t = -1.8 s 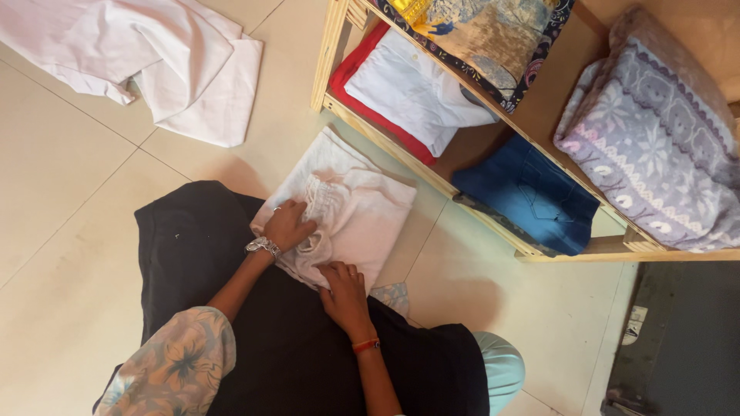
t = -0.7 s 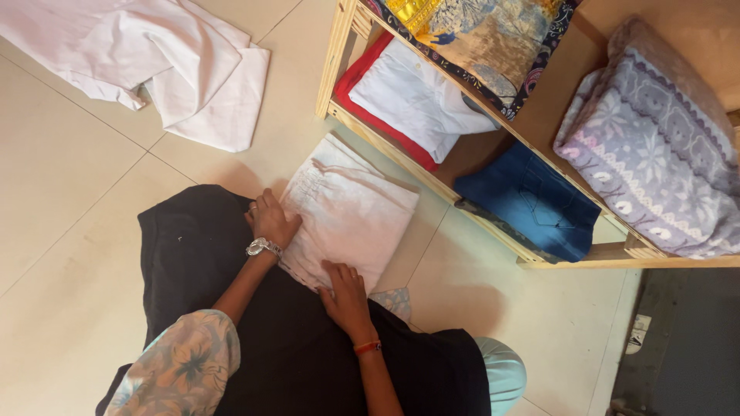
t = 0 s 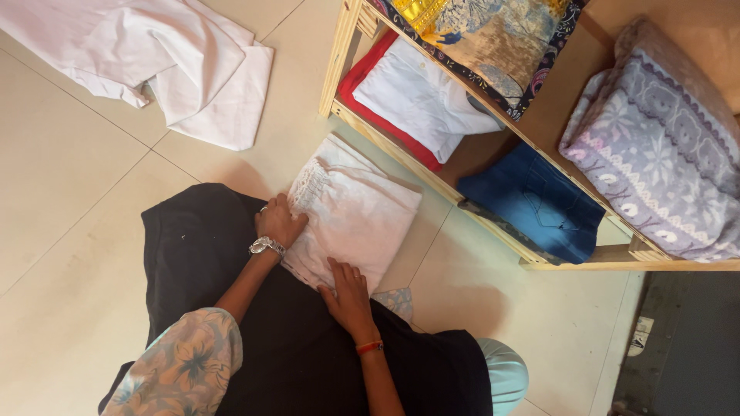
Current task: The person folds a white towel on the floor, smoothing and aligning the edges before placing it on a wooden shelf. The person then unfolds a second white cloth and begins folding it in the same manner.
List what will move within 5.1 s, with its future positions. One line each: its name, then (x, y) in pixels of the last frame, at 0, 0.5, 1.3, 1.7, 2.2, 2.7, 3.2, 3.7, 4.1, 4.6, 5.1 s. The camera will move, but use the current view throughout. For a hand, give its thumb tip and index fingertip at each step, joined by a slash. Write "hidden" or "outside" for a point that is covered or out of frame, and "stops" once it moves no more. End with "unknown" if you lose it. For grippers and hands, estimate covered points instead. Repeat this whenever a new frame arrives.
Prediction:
folded white cloth: (349, 215) (349, 215) (349, 215) (349, 215) (349, 215) (349, 215) (351, 216) (348, 223) (342, 224) (375, 212) (378, 227)
left hand: (303, 215)/(286, 201) (305, 216)/(287, 205) (306, 217)/(288, 205) (306, 218)/(288, 206) (307, 218)/(289, 206) (307, 218)/(289, 205) (308, 217)/(289, 207) (314, 222)/(309, 209) (302, 208)/(319, 212) (401, 205)/(400, 162) (306, 208)/(292, 193)
right hand: (320, 287)/(331, 259) (320, 286)/(329, 260) (320, 287)/(329, 262) (320, 287)/(328, 262) (321, 287)/(329, 262) (321, 287)/(329, 262) (321, 287)/(331, 260) (301, 298)/(335, 251) (306, 289)/(336, 247) (400, 273)/(395, 260) (400, 276)/(423, 271)

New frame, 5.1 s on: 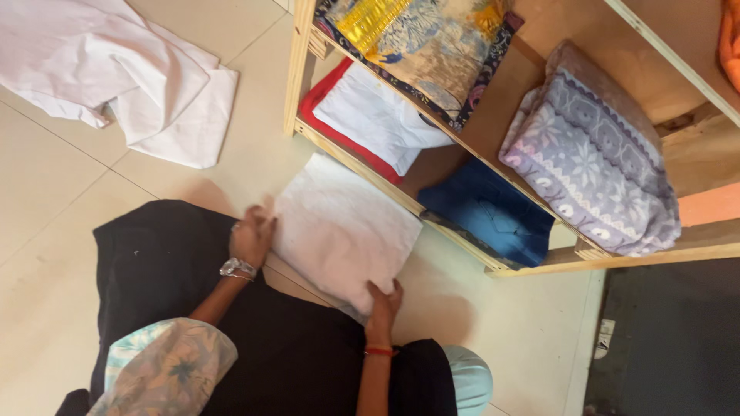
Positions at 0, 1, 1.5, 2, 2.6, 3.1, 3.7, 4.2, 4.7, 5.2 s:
folded white cloth: (345, 233) (350, 237) (354, 239) (354, 239) (354, 239) (354, 239) (354, 239) (354, 239) (355, 244) (348, 252)
left hand: (274, 218)/(259, 203) (289, 247)/(288, 226) (293, 243)/(296, 230) (300, 250)/(306, 236) (305, 276)/(320, 241) (309, 274)/(318, 242) (298, 246)/(289, 224) (299, 249)/(284, 225) (298, 250)/(283, 231) (289, 246)/(272, 234)
right hand: (370, 281)/(394, 276) (307, 272)/(311, 261) (325, 263)/(325, 260) (338, 264)/(339, 257) (312, 265)/(314, 262) (474, 307)/(476, 302) (362, 258)/(365, 252) (413, 259)/(410, 254) (427, 273)/(430, 270) (389, 277)/(408, 282)

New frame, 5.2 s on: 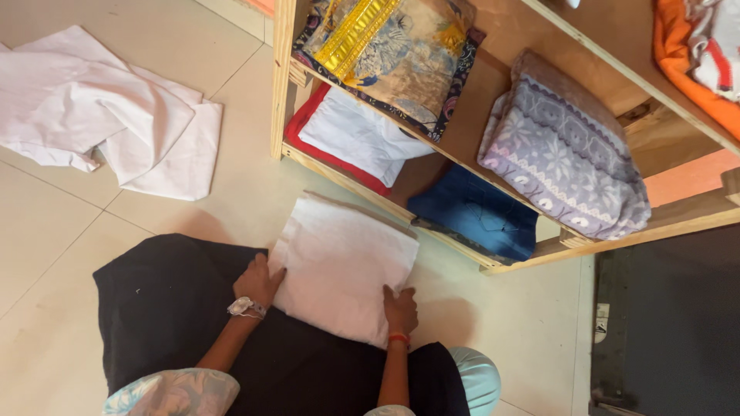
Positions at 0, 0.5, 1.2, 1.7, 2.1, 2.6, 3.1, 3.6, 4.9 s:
left hand: (285, 270)/(268, 260) (322, 300)/(324, 267) (333, 292)/(331, 260) (344, 274)/(344, 249) (322, 268)/(323, 242) (312, 279)/(313, 255) stops
right hand: (385, 290)/(405, 293) (314, 284)/(330, 256) (333, 280)/(347, 256) (326, 284)/(343, 255) (325, 280)/(338, 258) (319, 280)/(323, 256) (353, 269)/(379, 253) (310, 282)/(323, 258) (429, 293)/(430, 288)

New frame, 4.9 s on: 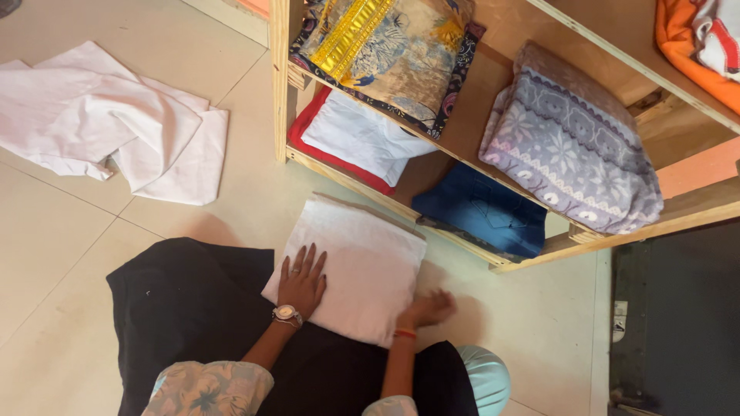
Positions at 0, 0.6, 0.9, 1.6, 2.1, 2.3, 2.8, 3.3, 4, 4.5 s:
right hand: (440, 288)/(441, 284) (417, 278)/(415, 272) (373, 276)/(372, 267) (349, 279)/(342, 274) (391, 266)/(378, 260) (373, 269)/(381, 256) (356, 269)/(343, 272) (388, 269)/(379, 265) (352, 279)/(342, 274) (422, 273)/(420, 263)

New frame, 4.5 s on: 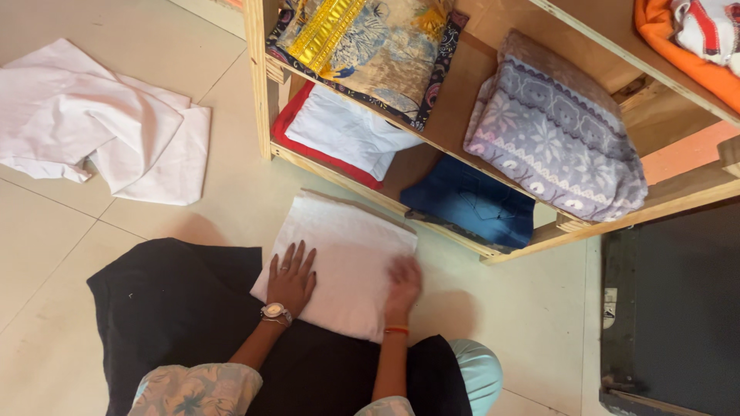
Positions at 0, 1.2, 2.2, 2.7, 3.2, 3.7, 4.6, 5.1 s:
left hand: (314, 275)/(313, 248) (341, 285)/(341, 251) (333, 268)/(332, 248) (335, 273)/(331, 249) (334, 276)/(330, 249) (332, 278)/(330, 250) (283, 268)/(279, 255) (282, 264)/(279, 256)
right hand: (413, 268)/(411, 257) (319, 275)/(337, 249) (324, 277)/(338, 248) (346, 256)/(360, 235) (384, 257)/(406, 245) (333, 274)/(353, 249) (419, 294)/(424, 287) (411, 292)/(408, 288)

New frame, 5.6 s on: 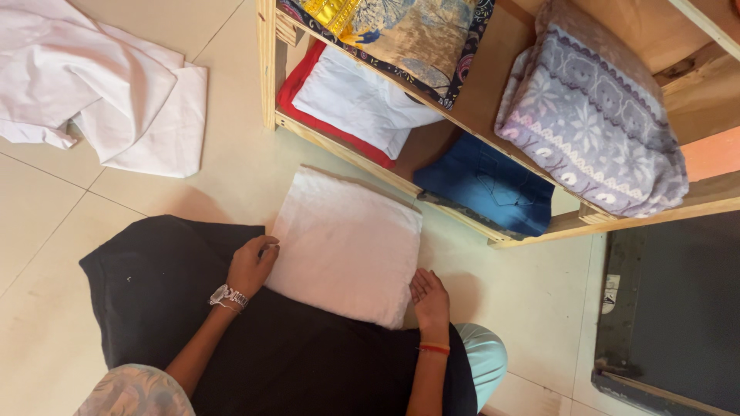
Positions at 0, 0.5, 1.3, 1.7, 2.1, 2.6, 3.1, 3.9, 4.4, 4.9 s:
left hand: (275, 247)/(274, 239) (275, 247)/(273, 240) (274, 247)/(274, 240) (274, 246)/(274, 240) (274, 246)/(274, 241) (273, 246)/(274, 241) (277, 249)/(277, 241) (405, 295)/(403, 265) (403, 286)/(405, 274) (395, 288)/(402, 284)
right hand: (432, 273)/(419, 270) (442, 278)/(433, 271) (432, 267)/(413, 264) (441, 274)/(423, 270) (444, 274)/(428, 268) (433, 279)/(429, 271) (412, 285)/(415, 286) (422, 272)/(415, 268) (408, 276)/(404, 276) (409, 279)/(405, 284)

